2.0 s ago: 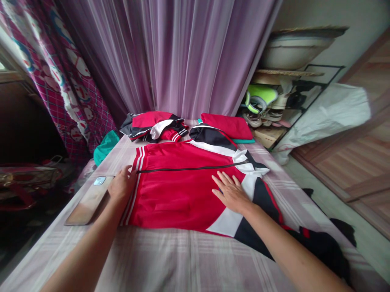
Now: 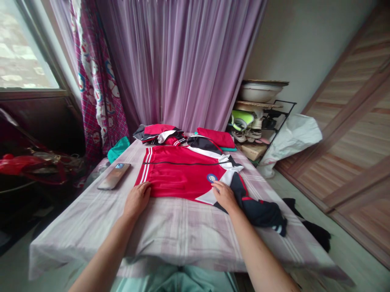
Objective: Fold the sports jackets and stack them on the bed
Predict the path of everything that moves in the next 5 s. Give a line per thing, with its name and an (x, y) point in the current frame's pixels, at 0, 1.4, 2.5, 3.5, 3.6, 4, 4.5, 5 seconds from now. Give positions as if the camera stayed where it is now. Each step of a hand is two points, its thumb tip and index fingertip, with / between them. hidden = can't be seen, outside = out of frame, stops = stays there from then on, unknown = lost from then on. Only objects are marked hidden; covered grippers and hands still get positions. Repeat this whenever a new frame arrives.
left hand: (150, 188)/(153, 184) (139, 186)/(138, 185) (136, 182)/(133, 181) (158, 173)/(160, 168) (157, 174)/(160, 169) (157, 175)/(159, 170) (158, 175)/(159, 170) (160, 175)/(160, 170)
right hand: (214, 187)/(209, 185) (215, 187)/(210, 186) (215, 188)/(210, 187) (209, 178)/(207, 174) (218, 174)/(218, 169) (239, 176)/(241, 176) (236, 172)/(237, 168) (191, 176)/(193, 169)

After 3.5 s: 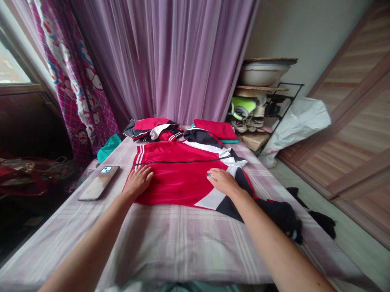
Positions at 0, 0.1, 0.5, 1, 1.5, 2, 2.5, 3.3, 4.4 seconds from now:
left hand: (151, 174)/(153, 169) (150, 175)/(153, 169) (150, 177)/(152, 170) (151, 177)/(152, 170) (154, 177)/(153, 171) (152, 179)/(152, 180) (154, 180)/(155, 179) (155, 183)/(155, 174) (155, 183)/(155, 174)
right hand: (209, 177)/(207, 172) (219, 171)/(218, 165) (242, 171)/(244, 171) (239, 167)/(240, 163) (189, 175)/(191, 167) (182, 183)/(182, 186) (177, 188)/(174, 177) (194, 176)/(196, 168) (222, 172)/(226, 168)

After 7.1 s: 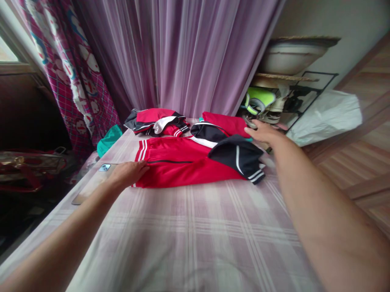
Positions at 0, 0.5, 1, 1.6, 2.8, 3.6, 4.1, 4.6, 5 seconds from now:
left hand: (148, 169)/(143, 171) (134, 176)/(131, 174) (132, 172)/(130, 175) (131, 170)/(130, 174) (136, 175)/(131, 179) (180, 179)/(180, 169) (200, 153)/(203, 146) (206, 134)/(207, 136) (172, 156)/(176, 156)

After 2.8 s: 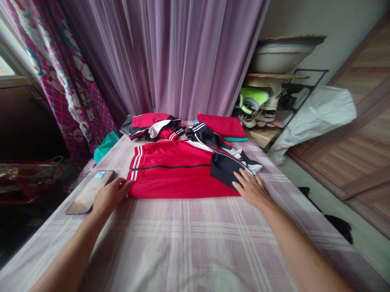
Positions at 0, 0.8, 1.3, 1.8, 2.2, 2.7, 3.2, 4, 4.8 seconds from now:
left hand: (131, 181)/(127, 184) (176, 182)/(176, 172) (195, 155)/(198, 147) (201, 136)/(201, 137) (167, 159)/(171, 159) (156, 173)/(161, 171) (147, 187)/(155, 184) (164, 180)/(162, 168) (164, 180)/(162, 168)
right hand: (235, 182)/(233, 172) (230, 186)/(228, 176) (242, 179)/(239, 178) (252, 179)/(251, 173) (256, 189)/(248, 186) (258, 191)/(251, 189) (259, 193)/(250, 191) (186, 176)/(187, 166) (241, 174)/(240, 177)

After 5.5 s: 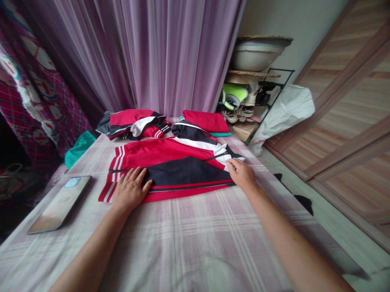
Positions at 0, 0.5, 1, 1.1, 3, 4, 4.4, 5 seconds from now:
red, black and white sports jacket: (175, 169) (176, 169) (176, 169) (176, 169) (182, 185) (180, 180) (179, 179) (175, 178)
left hand: (150, 181)/(146, 169) (151, 182)/(148, 170) (138, 182)/(136, 172) (138, 182)/(136, 172) (128, 186)/(136, 184) (143, 157)/(142, 158) (140, 148)/(139, 150) (143, 153)/(143, 153)
right hand: (226, 164)/(222, 162) (195, 173)/(191, 166) stops

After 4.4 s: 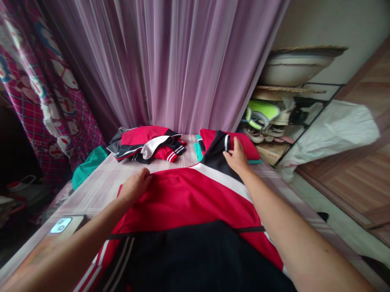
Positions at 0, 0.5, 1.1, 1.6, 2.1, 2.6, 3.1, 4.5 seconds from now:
red, black and white sports jacket: (195, 227) (190, 224) (191, 224) (190, 225) (191, 228) (193, 228) (184, 229) (192, 225)
left hand: (150, 176)/(149, 177) (152, 182)/(153, 180) (150, 183)/(152, 181) (151, 182)/(151, 177) (152, 181)/(155, 179) (141, 187)/(142, 187) (136, 188)/(137, 186) (149, 195)/(150, 183)
right hand: (225, 150)/(233, 135) (217, 134)/(225, 128) (232, 160)/(225, 158) (230, 164)/(224, 162) (214, 181)/(214, 172) (217, 177)/(214, 171) (199, 165)/(199, 167) (225, 139)/(226, 143)

